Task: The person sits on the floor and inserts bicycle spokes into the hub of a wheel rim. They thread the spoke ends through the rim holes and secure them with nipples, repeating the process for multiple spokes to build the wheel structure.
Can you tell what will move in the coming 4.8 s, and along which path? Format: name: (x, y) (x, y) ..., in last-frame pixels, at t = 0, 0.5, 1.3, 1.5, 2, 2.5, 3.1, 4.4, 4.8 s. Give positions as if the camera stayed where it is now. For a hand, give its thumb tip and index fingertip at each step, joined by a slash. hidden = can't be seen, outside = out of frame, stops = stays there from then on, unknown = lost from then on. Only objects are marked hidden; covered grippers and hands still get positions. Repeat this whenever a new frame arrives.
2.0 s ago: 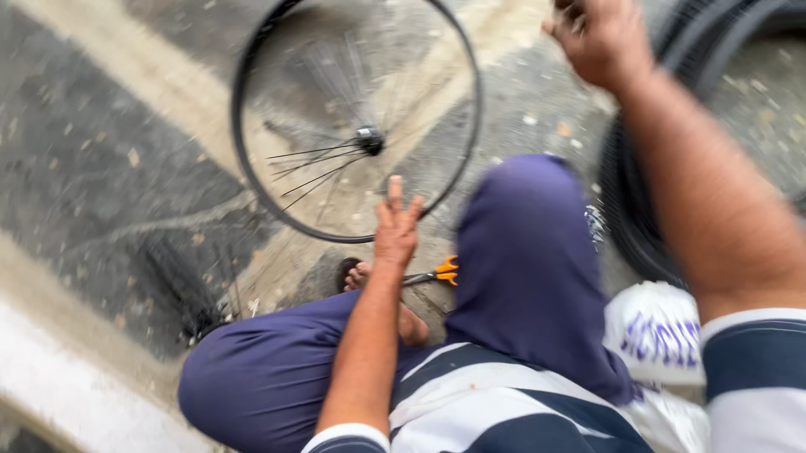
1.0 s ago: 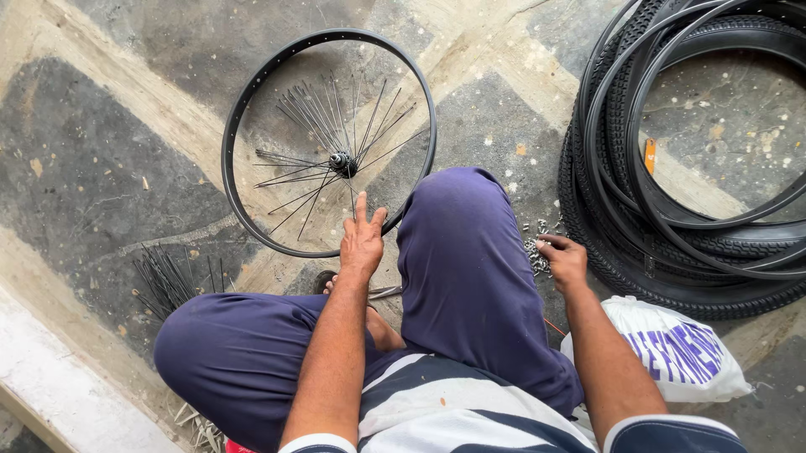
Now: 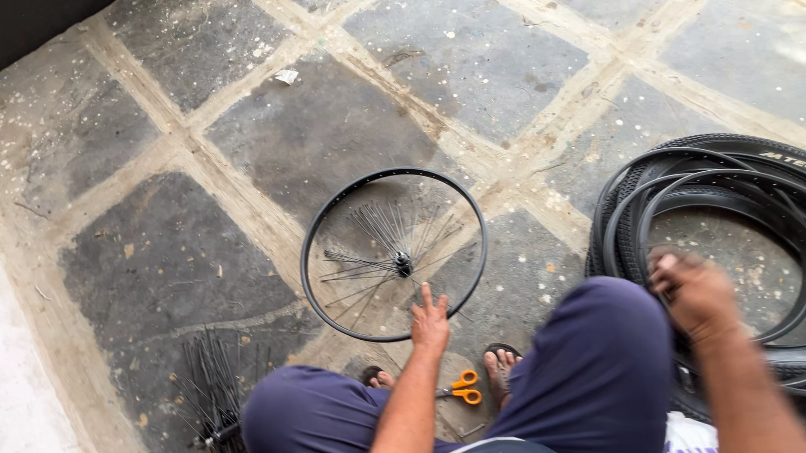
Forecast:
handful of silver spoke nipples: (660, 271) (497, 262) (500, 320) (500, 323) (498, 321) (499, 321) (498, 325) (495, 323) (496, 316)
left hand: (434, 313)/(446, 294) (446, 306)/(451, 289) (447, 307)/(452, 291) (448, 308)/(452, 291) (448, 309)/(451, 291) (447, 310)/(452, 291) (447, 311)/(451, 291) (445, 310)/(449, 289) (458, 323)/(437, 291)
right hand: (662, 260)/(650, 257) (495, 249)/(492, 249) (493, 311)/(494, 307) (494, 311)/(495, 308) (493, 311)/(493, 307) (493, 311)/(494, 307) (488, 301)/(491, 311) (488, 295)/(491, 310) (491, 289)/(491, 305)

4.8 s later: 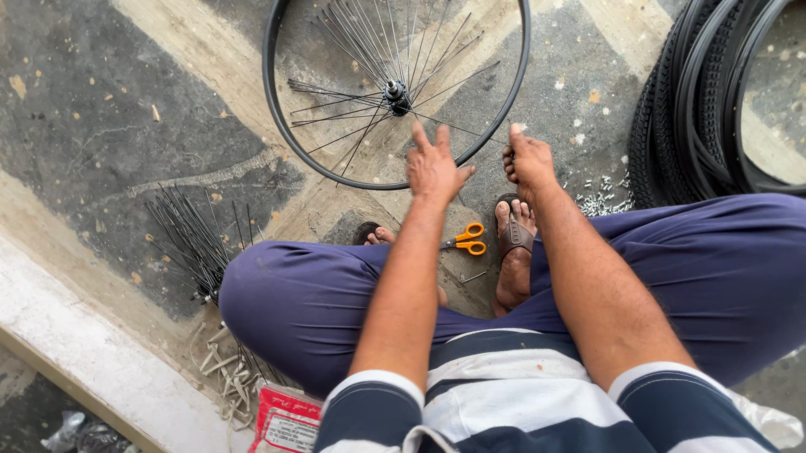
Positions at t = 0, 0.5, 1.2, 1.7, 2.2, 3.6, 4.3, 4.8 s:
black bicycle wheel rim: (395, 63) (403, 52) (404, 49) (404, 50) (405, 50) (405, 51) (417, 55) (427, 94)
handful of silver spoke nipples: (513, 161) (523, 173) (529, 171) (525, 171) (523, 174) (522, 170) (513, 164) (527, 180)
left hand: (466, 170)/(442, 130) (487, 155)/(468, 135) (496, 146)/(476, 129) (498, 147)/(476, 130) (497, 147)/(477, 131) (497, 146)/(477, 133) (497, 149)/(478, 133) (397, 139)/(391, 138)
right hand: (510, 126)/(508, 147) (520, 162)/(515, 157) (521, 155)/(521, 150) (518, 155)/(518, 151) (516, 154)/(515, 154) (521, 138)/(518, 161) (510, 132)/(507, 148) (510, 158)/(519, 162)

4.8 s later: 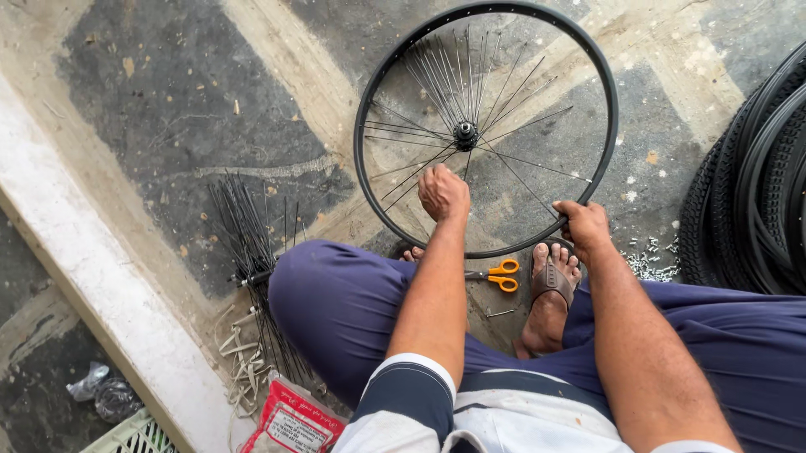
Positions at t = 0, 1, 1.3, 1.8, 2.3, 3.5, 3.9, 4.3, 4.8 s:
wheel hub with spokes: (465, 136) (467, 129) (468, 127) (477, 128) (484, 128) (479, 131) stops
handful of silver spoke nipples: (569, 228) (559, 229) (591, 210) (630, 222) (636, 224) (602, 228) (596, 226) (592, 225) (589, 225)
left hand: (448, 167)/(442, 164) (497, 194)/(497, 200) (540, 208)/(541, 212) (580, 188)/(584, 196) (588, 189)/(586, 200) (577, 178)/(577, 191) (572, 180)/(571, 187) stops
right hand: (556, 203)/(564, 209) (545, 201)/(550, 212) (593, 179)/(589, 188) (633, 201)/(629, 194) (638, 195)/(629, 197) (599, 210)/(599, 203) (592, 207)/(592, 200) (591, 205)/(590, 199) (591, 192)/(587, 204)

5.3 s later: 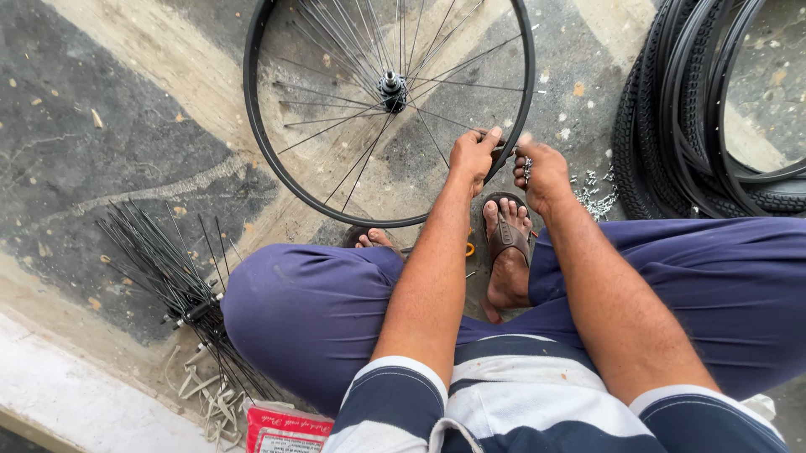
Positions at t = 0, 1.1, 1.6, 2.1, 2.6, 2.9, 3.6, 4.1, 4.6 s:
black bicycle wheel rim: (389, 86) (387, 85) (393, 88) (410, 87) (430, 90) (428, 86) (400, 75) stops
wheel hub with spokes: (393, 92) (389, 90) (391, 89) (405, 80) (420, 87) (418, 85) (403, 85) stops
handful of silver spoke nipples: (526, 169) (521, 169) (524, 156) (543, 155) (564, 150) (564, 149) (547, 176) (539, 167) (538, 178)
left hand: (500, 125)/(502, 134) (493, 124)/(496, 134) (486, 121)/(475, 137) (494, 158)/(484, 165) (523, 153)/(514, 166) (525, 151)/(516, 164) (509, 127)/(510, 139) stops
right hand: (524, 133)/(521, 152) (519, 133)/(514, 146) (531, 125)/(526, 139) (537, 125)/(541, 134) (568, 118)/(566, 129) (567, 116)/(566, 126) (539, 153)/(540, 153) (543, 151)/(533, 149) (529, 156)/(529, 150)

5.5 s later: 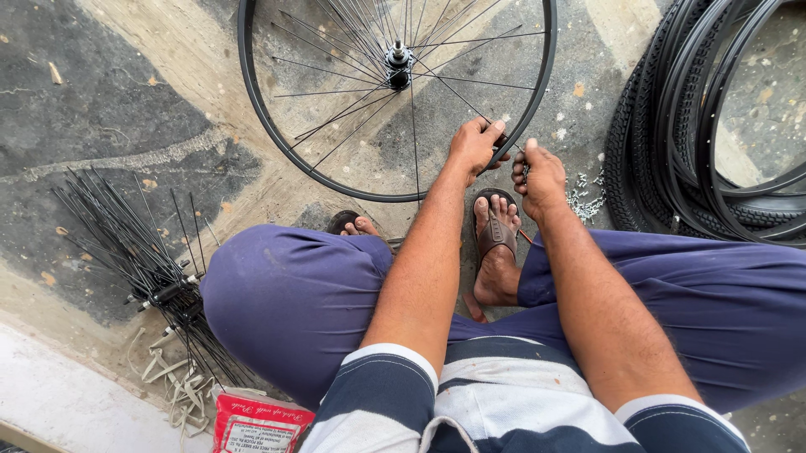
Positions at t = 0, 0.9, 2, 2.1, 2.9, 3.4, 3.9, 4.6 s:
black bicycle wheel rim: (397, 58) (396, 57) (420, 62) (424, 60) (422, 64) (415, 65) (418, 57) (422, 60)
wheel hub with spokes: (398, 67) (396, 67) (405, 65) (410, 64) (408, 75) (406, 68) (400, 63) (420, 59)
handful of silver spoke nipples: (525, 171) (516, 171) (527, 159) (530, 166) (524, 169) (517, 170) (520, 159) (563, 162)
left hand: (500, 123)/(501, 135) (498, 123)/(496, 138) (479, 93)/(477, 107) (426, 80)/(426, 94) (380, 70)/(382, 62) (341, 83)/(319, 104) (473, 163)/(467, 170) (520, 136)/(515, 148)
right hand: (529, 141)/(521, 158) (522, 137)/(512, 153) (519, 135)/(523, 141) (523, 136)/(526, 142) (516, 148)/(520, 152) (509, 144)/(514, 150) (510, 129)/(518, 138) (571, 135)/(560, 137)

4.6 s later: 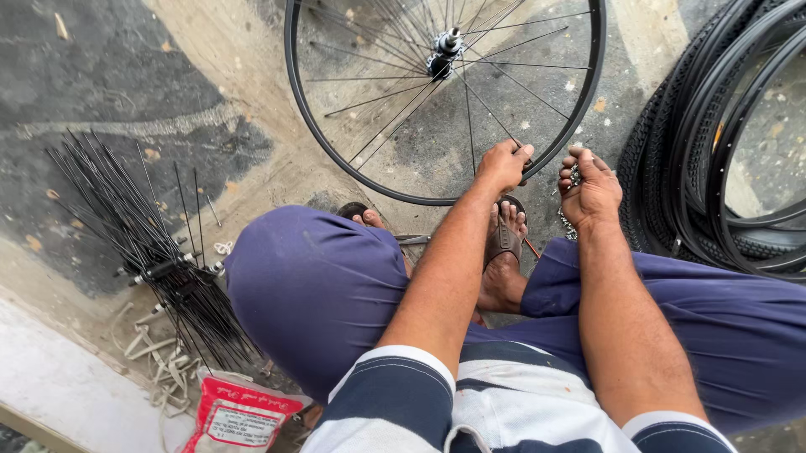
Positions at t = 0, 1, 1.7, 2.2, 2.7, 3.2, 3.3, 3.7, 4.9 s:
black bicycle wheel rim: (445, 57) (441, 48) (422, 50) (422, 54) (431, 41) (430, 43) (428, 45) (423, 54) (424, 51)
wheel hub with spokes: (443, 55) (445, 56) (433, 57) stops
handful of silver spoke nipples: (574, 175) (573, 174) (535, 179) (528, 176) stops
left hand: (534, 145)/(527, 156) (529, 135)/(523, 144) (517, 130)/(510, 138) (513, 131)/(507, 137) (515, 130)/(509, 138) (511, 132)/(505, 139) stops
right hand: (586, 149)/(574, 150) (581, 154)/(571, 143) (528, 153)/(528, 145) (524, 153)/(526, 146) (527, 152)/(529, 146) (527, 156)/(529, 150) (526, 156)/(526, 151) (534, 145)/(522, 164) (538, 145)/(523, 165)

